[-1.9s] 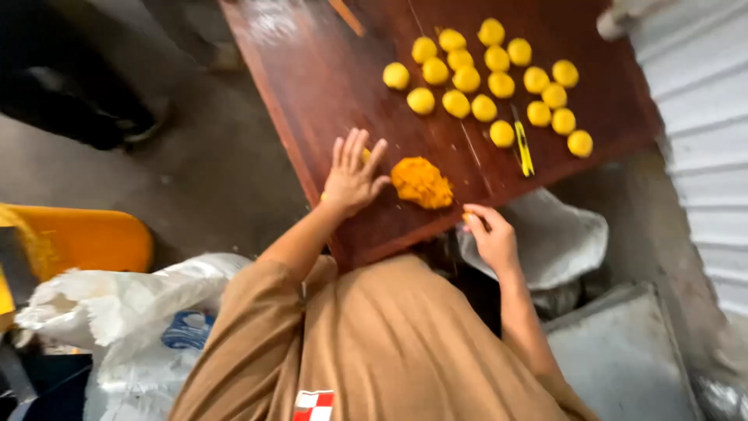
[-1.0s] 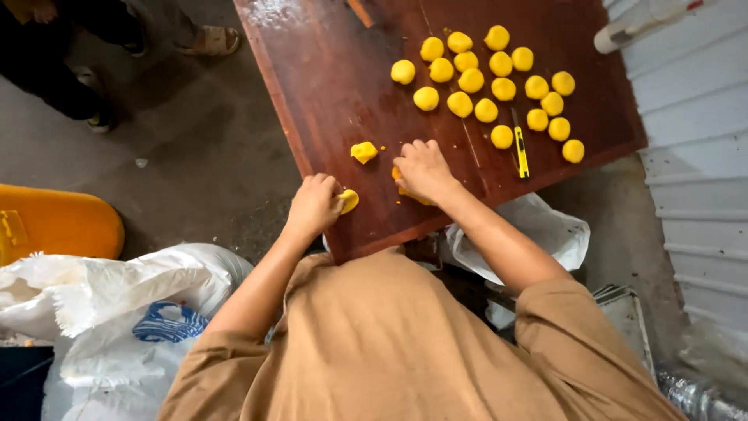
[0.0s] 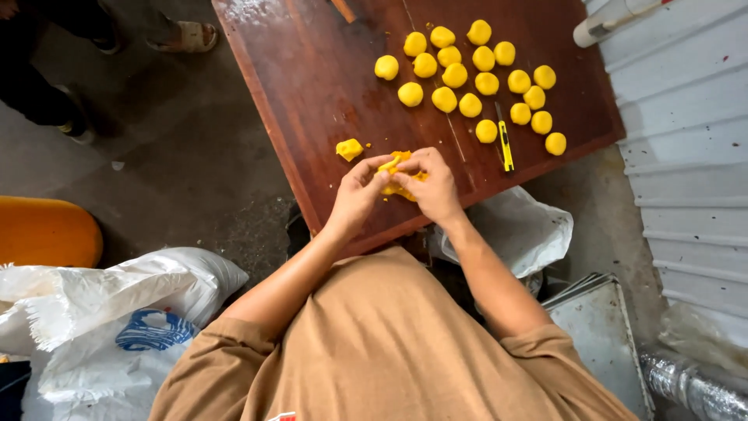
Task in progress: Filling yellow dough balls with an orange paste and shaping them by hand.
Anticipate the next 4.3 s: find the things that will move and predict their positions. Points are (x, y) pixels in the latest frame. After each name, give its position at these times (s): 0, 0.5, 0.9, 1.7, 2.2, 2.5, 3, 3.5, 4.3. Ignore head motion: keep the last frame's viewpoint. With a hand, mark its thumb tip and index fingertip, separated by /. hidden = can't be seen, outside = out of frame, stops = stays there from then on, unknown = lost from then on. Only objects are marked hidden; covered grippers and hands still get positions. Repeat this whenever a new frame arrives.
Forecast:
yellow dough ball: (392, 171) (393, 181) (387, 178) (400, 191) (388, 190) (394, 184) (381, 198) (348, 192) (365, 206)
left hand: (386, 174)/(387, 156) (401, 183)/(392, 163) (404, 188)/(390, 172) (392, 205)/(390, 182) (378, 197)/(381, 183) (378, 214)/(383, 175) (374, 215)/(371, 193) (344, 216)/(326, 171) (354, 216)/(352, 214)
right hand: (393, 178)/(399, 166) (409, 178)/(401, 161) (402, 189)/(405, 176) (412, 195)/(407, 180) (398, 201)/(393, 185) (403, 197)/(398, 177) (386, 201)/(383, 192) (351, 202)/(345, 177) (367, 217)/(362, 208)

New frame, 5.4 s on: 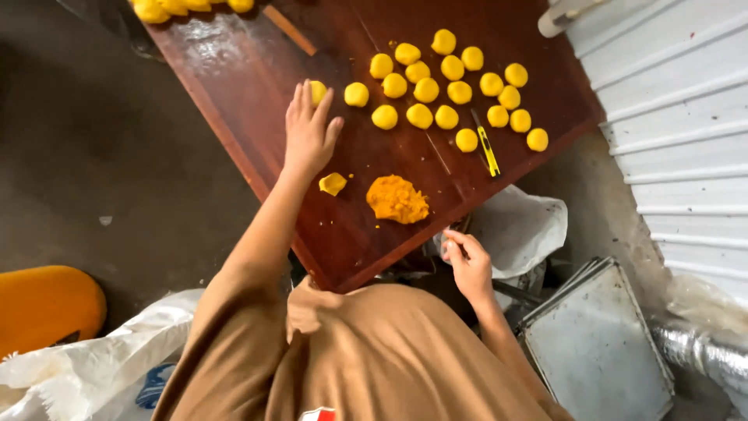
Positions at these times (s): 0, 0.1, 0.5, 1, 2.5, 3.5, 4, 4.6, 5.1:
yellow dough ball: (332, 184) (337, 185) (340, 231) hidden (363, 217) (369, 236) (353, 242) (346, 244) (344, 245)
left hand: (341, 121)/(331, 92) (346, 175)/(342, 136) (350, 250)/(345, 221) (376, 191)/(359, 157) (362, 218)/(355, 198) (374, 255)/(367, 229) (349, 246)/(346, 240) (348, 253)/(344, 246) (340, 244)/(315, 216)
right hand: (452, 244)/(446, 233) (451, 247)/(446, 237) (457, 243)/(450, 234) (481, 255)/(475, 244) (369, 228)/(373, 207) (378, 233)/(376, 223) (360, 244)/(352, 236) (352, 252)/(347, 244) (374, 258)/(354, 245)

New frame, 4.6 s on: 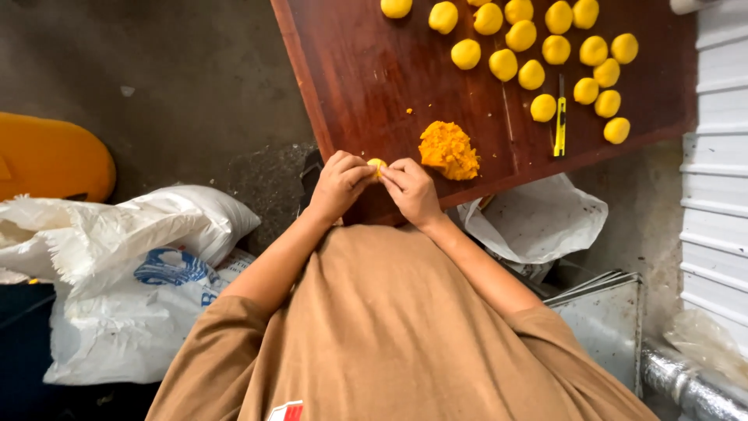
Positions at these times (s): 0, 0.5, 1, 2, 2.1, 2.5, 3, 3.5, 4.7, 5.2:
yellow dough ball: (376, 168) (376, 169) (391, 126) (423, 36) stops
yellow dough ball: hidden hidden hidden hidden outside (347, 72) (363, 145) hidden (395, 141) (429, 152)
yellow dough ball: hidden hidden hidden outside outside (367, 55) (358, 87) stops
left hand: (378, 177)/(375, 169) (372, 167)/(353, 129) (444, 57)/(451, 10) outside outside (365, 89)/(362, 40) (377, 156)/(378, 124) (436, 147)/(442, 105) (391, 133)/(383, 120) (429, 145)/(425, 129)
right hand: (382, 178)/(379, 168) (405, 188)/(388, 168) (511, 196)/(508, 183) (493, 213)/(493, 205) (494, 209)/(493, 199) (479, 195)/(475, 182) (480, 182)/(474, 172) (502, 189)/(499, 176) (451, 160)/(451, 149) (440, 182)/(435, 153)

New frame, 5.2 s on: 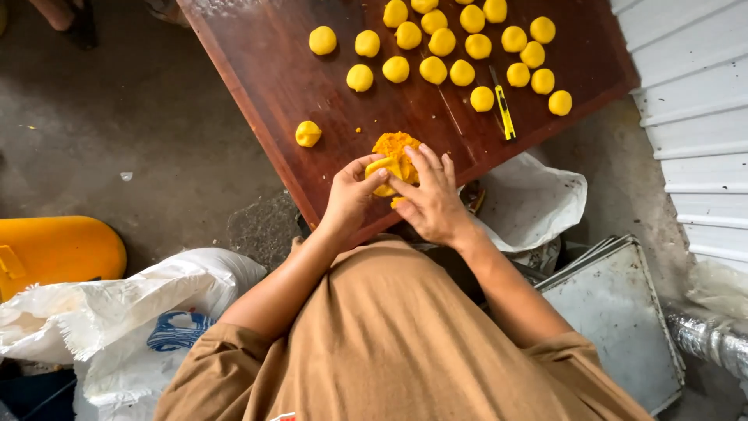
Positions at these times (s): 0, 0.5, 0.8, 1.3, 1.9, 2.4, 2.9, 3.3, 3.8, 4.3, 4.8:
yellow dough ball: (383, 177) (399, 178) (391, 177) (396, 180) (388, 179) (389, 180) (385, 193) (374, 200) (361, 195) (360, 191) (355, 192)
left hand: (383, 170)/(379, 156) (400, 175)/(398, 158) (407, 183)/(395, 157) (391, 175)/(394, 157) (381, 169)/(388, 158) (383, 176)/(384, 158) (390, 207)/(387, 177) (367, 202)/(362, 193) (346, 208)/(349, 173) (356, 193)/(349, 197) (350, 192)/(334, 164)
right hand: (395, 202)/(389, 177) (399, 184)/(417, 140) (412, 177)/(423, 146) (418, 185)/(416, 154) (436, 185)/(411, 177) (403, 196)/(401, 170) (398, 202)/(396, 181) (374, 207)/(371, 189) (366, 208)/(362, 178) (357, 194)/(358, 191) (373, 198)/(363, 180)

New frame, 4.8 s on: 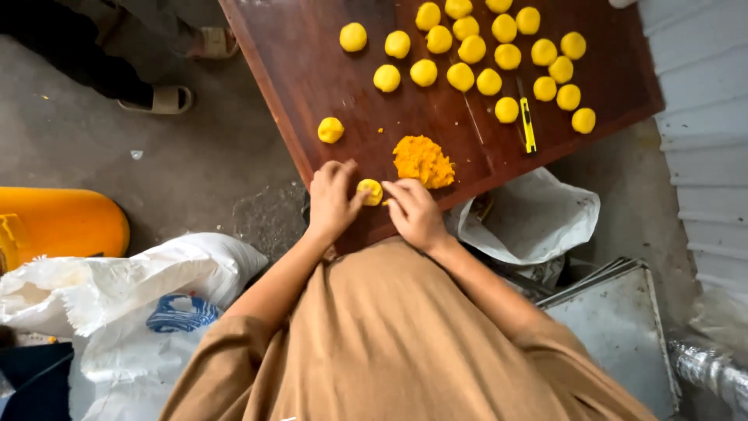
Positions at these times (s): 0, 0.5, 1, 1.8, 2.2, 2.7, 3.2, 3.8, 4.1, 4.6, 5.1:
yellow dough ball: (368, 192) (354, 137) (338, 79) stops
yellow dough ball: (331, 130) (335, 133) (338, 137) (323, 190) (332, 189) (336, 184) (325, 169) (335, 163) (384, 160) (399, 166) (404, 170)
left hand: (367, 193)/(354, 163) (378, 87)/(375, 57) (342, 150)/(346, 128) (351, 141)/(330, 104) (363, 138)/(348, 102) (333, 182)/(338, 168) (327, 163)/(324, 156) (332, 160)/(324, 151) (369, 158)/(371, 147) (402, 164)/(392, 146) (417, 173)/(400, 149)
right hand: (391, 200)/(382, 182) (455, 198)/(451, 187) (452, 200)/(446, 188) (462, 202)/(459, 191) (461, 206)/(459, 195) (431, 201)/(451, 179) (436, 201)/(449, 180) (442, 192)/(449, 183) (454, 197)/(438, 161) (417, 191)/(407, 161) (413, 181)/(419, 167)

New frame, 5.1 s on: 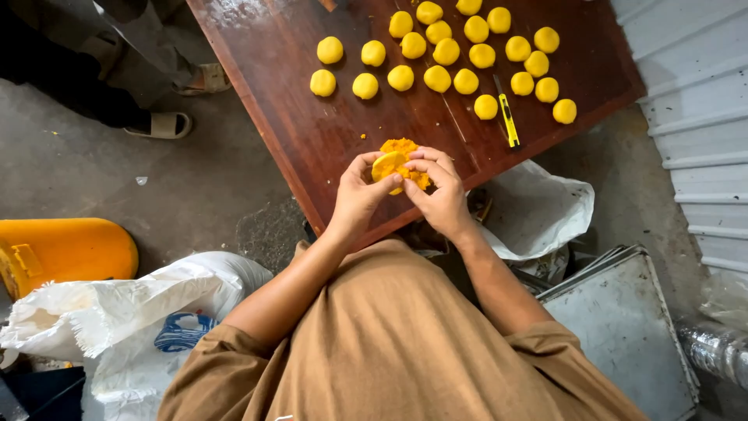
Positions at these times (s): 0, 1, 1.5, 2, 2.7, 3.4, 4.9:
yellow dough ball: (389, 171) (354, 165) (389, 184) (393, 193) (379, 195) (361, 204) hidden
left hand: (404, 175)/(387, 153) (360, 165)/(347, 147) (385, 192)/(387, 173) (387, 202)/(395, 179) (379, 208)/(376, 192) (360, 216)/(357, 195) (316, 73)/(311, 46)
right hand: (401, 183)/(405, 168) (445, 175)/(432, 148) (404, 189)/(403, 179) (410, 198)/(408, 186) (395, 203)/(392, 188) (368, 214)/(363, 197) (430, 197)/(429, 185)

